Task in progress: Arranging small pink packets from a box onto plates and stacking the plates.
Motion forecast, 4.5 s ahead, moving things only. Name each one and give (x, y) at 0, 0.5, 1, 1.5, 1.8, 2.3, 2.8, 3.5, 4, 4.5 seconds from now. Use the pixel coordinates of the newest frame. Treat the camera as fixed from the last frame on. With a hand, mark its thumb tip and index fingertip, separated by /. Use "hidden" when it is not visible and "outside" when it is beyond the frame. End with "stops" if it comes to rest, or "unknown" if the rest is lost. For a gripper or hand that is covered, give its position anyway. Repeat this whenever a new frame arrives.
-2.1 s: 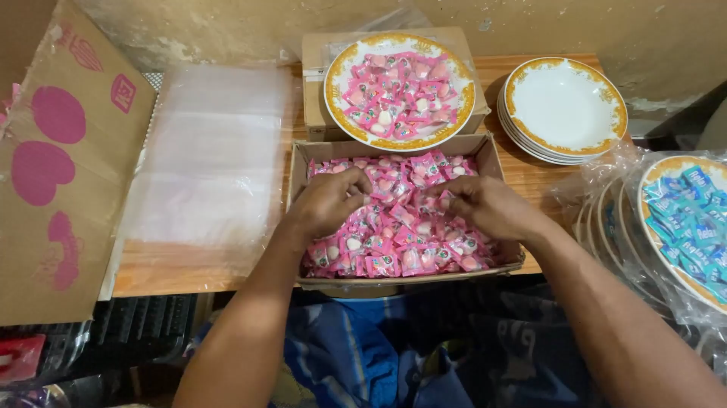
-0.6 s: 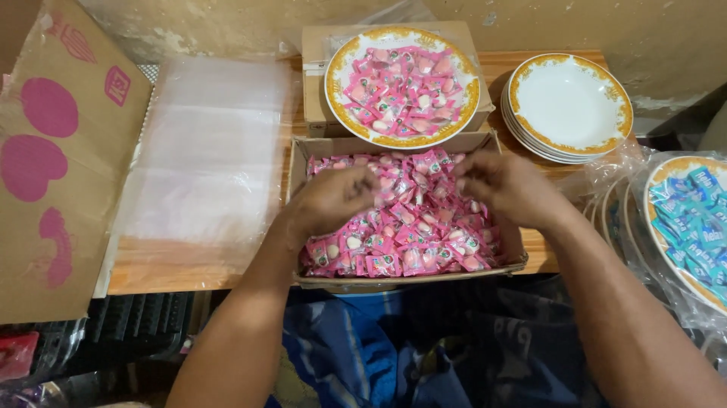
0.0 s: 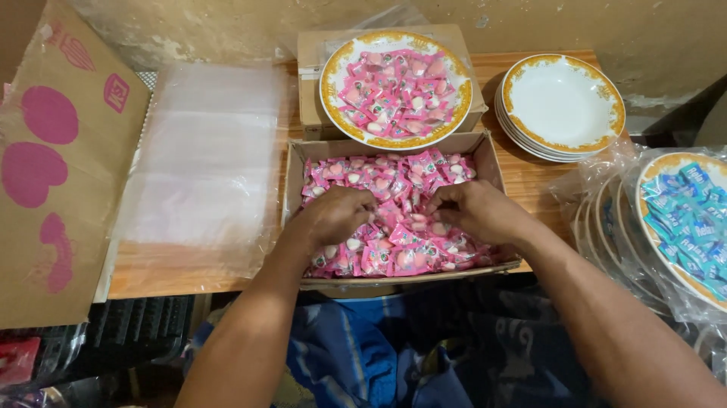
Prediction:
small pink candy packet: hidden hidden (448, 213) (448, 186) (443, 158) (447, 93) stops
small pink candy packet: hidden hidden hidden (350, 210) (363, 164) hidden hidden hidden hidden hidden
small pink candy packet: hidden hidden hidden hidden hidden hidden hidden (351, 173) (372, 154) hidden
small pink candy packet: hidden hidden hidden hidden hidden hidden hidden (439, 191) (436, 159) hidden
left hand: (366, 217)/(374, 215) (361, 247)/(367, 226) (345, 242)/(352, 221) (339, 207)/(348, 208) (352, 164)/(358, 156) (378, 142)/(378, 104) (349, 214)/(348, 185) (342, 176)/(345, 157) (373, 158)/(373, 138) (362, 190)/(366, 182)
right hand: (440, 220)/(432, 215) (450, 234)/(443, 225) (456, 225)/(450, 212) (460, 191)/(457, 176) (459, 166)/(457, 154) (459, 145)/(457, 117) (445, 227)/(433, 203) (447, 196)/(444, 171) (457, 164)/(451, 144) (447, 194)/(433, 175)

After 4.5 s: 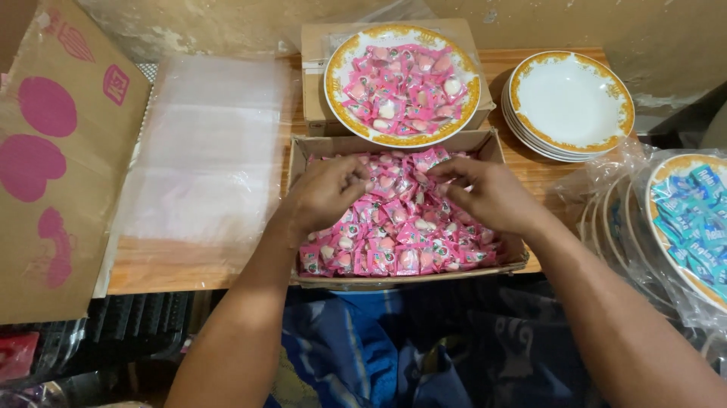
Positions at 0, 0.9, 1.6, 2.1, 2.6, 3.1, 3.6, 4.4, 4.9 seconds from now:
small pink candy packet: hidden hidden (361, 171) (385, 117) hidden hidden hidden hidden hidden
small pink candy packet: hidden hidden (445, 188) (426, 115) hidden hidden hidden hidden hidden
left hand: (364, 188)/(367, 180) (364, 208)/(371, 208) (340, 163)/(352, 157) (365, 151)/(371, 117) (358, 223)/(364, 199) (370, 220)/(372, 217) (368, 227)/(371, 220) (367, 122)/(368, 111) (364, 106)/(369, 82)
right hand: (449, 193)/(435, 173) (449, 242)/(429, 210) (469, 186)/(458, 184) (458, 154)/(452, 116) (460, 215)/(443, 181) (444, 226)/(438, 219) (441, 227)/(436, 224) (463, 133)/(456, 106) (410, 157)/(409, 118)

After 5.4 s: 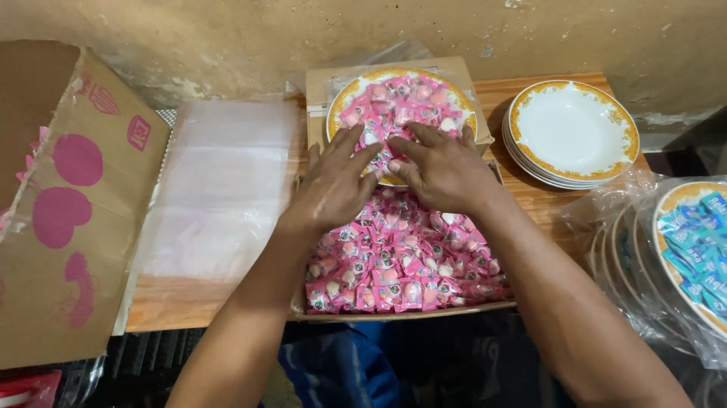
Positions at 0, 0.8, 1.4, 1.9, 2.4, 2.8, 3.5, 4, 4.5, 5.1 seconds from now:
small pink candy packet: hidden hidden hidden (374, 229) (371, 200) hidden hidden hidden hidden hidden
small pink candy packet: hidden hidden hidden (432, 230) (430, 203) hidden hidden hidden hidden hidden
small pink candy packet: hidden hidden hidden hidden hidden hidden hidden (363, 227) (374, 162) hidden
small pink candy packet: hidden hidden hidden hidden hidden hidden hidden (431, 231) (412, 164) hidden
left hand: (377, 172)/(377, 149) (382, 230)/(369, 221) (369, 260)/(373, 257) (363, 233)/(365, 231) (358, 204)/(360, 194) (358, 185)/(364, 162) (364, 257)/(372, 247) (355, 232)/(361, 213) (356, 178)/(354, 147) (369, 256)/(370, 243)
right hand: (393, 164)/(394, 145) (460, 222)/(460, 215) (433, 265)/(418, 255) (450, 240)/(446, 232) (451, 210)/(443, 202) (455, 189)/(445, 163) (431, 274)/(428, 262) (446, 225)/(436, 204) (443, 184)/(441, 147) (429, 258)/(414, 241)

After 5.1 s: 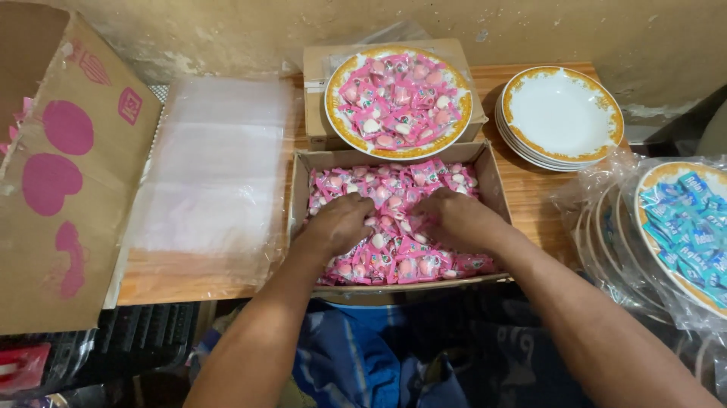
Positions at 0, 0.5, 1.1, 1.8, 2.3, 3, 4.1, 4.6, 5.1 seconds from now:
gold-rimmed plate of pink packets: (399, 102) (399, 102) (399, 102) (397, 101) (397, 99) (396, 100) (387, 100) (383, 104) (393, 106)
clear plastic bag: (382, 35) (382, 35) (382, 35) (382, 35) (382, 35) (373, 36) (371, 67) (377, 90) (389, 110)
small pink candy packet: hidden (364, 194) (374, 132) hidden hidden hidden hidden hidden hidden
small pink candy packet: hidden (431, 203) (431, 127) hidden hidden hidden hidden hidden hidden
left hand: (368, 230)/(369, 218) (355, 203)/(360, 187) (366, 138)/(363, 124) (341, 128)/(339, 104) (336, 125)/(332, 98) (334, 130)/(335, 106) (348, 131)/(335, 120) (346, 141)/(329, 127) (356, 135)/(347, 135)
right hand: (427, 231)/(412, 214) (443, 212)/(437, 198) (435, 136)/(443, 122) (380, 166)/(385, 136) (384, 158)/(379, 130) (452, 130)/(461, 110) (453, 108)/(454, 100) (454, 123)/(449, 124) (425, 152)/(426, 152)

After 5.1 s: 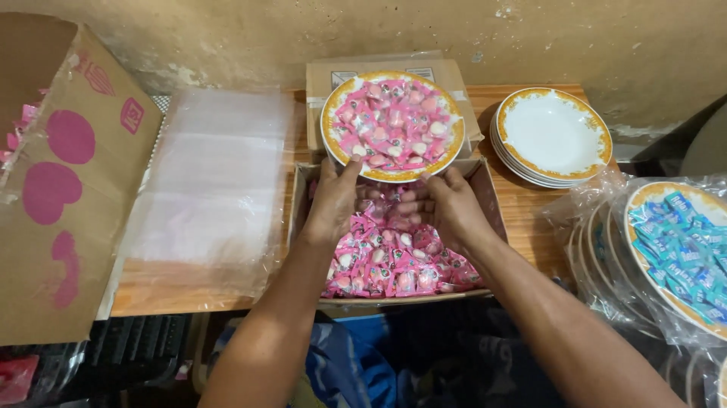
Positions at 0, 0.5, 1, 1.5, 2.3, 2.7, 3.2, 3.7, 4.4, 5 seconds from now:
gold-rimmed plate of pink packets: (393, 126) (394, 121) (409, 116) (401, 117) (402, 99) (400, 99) (400, 99) (400, 112) (401, 120) (402, 121)
clear plastic bag: (390, 130) (391, 129) (411, 134) (405, 144) (406, 139) (405, 142) (409, 147) (405, 158) (404, 160) (400, 146)
left hand: (357, 153)/(348, 153) (333, 157)/(336, 155) (352, 184)/(353, 183) (362, 186)/(360, 184) (338, 154)/(346, 162) (342, 178)/(344, 177) (348, 170)/(344, 174) (337, 180)/(334, 182) (337, 190)/(347, 187) (343, 193)/(347, 184)
right hand: (424, 171)/(426, 171) (428, 160)/(440, 147) (436, 160)/(443, 150) (442, 156)/(448, 139) (430, 171)/(419, 170) (461, 220)/(426, 207) (488, 147)/(480, 161) (475, 179)/(479, 189) (468, 178)/(463, 177) (434, 147)/(439, 150)

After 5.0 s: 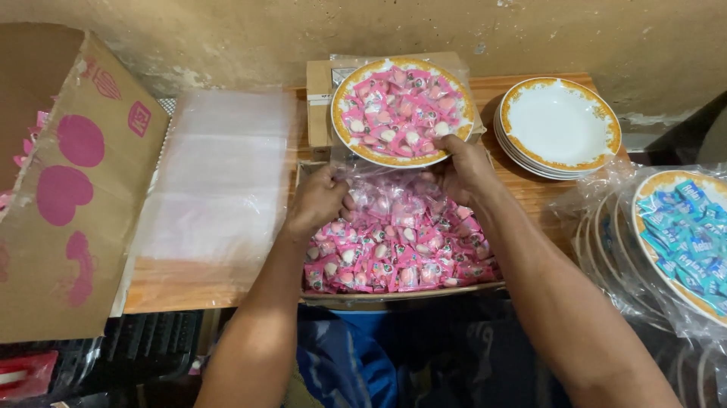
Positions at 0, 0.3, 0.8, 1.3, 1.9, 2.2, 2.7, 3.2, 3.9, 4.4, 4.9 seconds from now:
gold-rimmed plate of pink packets: (403, 112) (412, 102) (413, 123) (400, 132) (440, 150) (586, 159) outside (708, 229) (630, 274) stops
clear plastic bag: (402, 138) (409, 118) (406, 123) (396, 133) (431, 146) (573, 150) (706, 213) (692, 222) (621, 269) stops
empty gold-rimmed white plate: (560, 125) (560, 125) (560, 125) (560, 125) (560, 125) (560, 125) (560, 125) (560, 125) (519, 132) (485, 147) (478, 133)
left hand: (345, 185)/(349, 176) (344, 182)/(346, 159) (324, 149)/(341, 143) (321, 138)/(338, 143) (375, 155)/(383, 138) (520, 165)/(524, 146) (667, 206)/(670, 196) (662, 210)/(646, 187) (503, 141)/(491, 147) (465, 135)/(450, 143) (414, 143)/(411, 143)
right hand: (436, 138)/(441, 141) (455, 137)/(450, 130) (469, 156)/(457, 136) (515, 115)/(466, 133) (554, 136)/(535, 120) (718, 141)/(691, 125) outside outside (608, 128)/(604, 130) (549, 155)/(542, 138) (542, 121)/(538, 115)

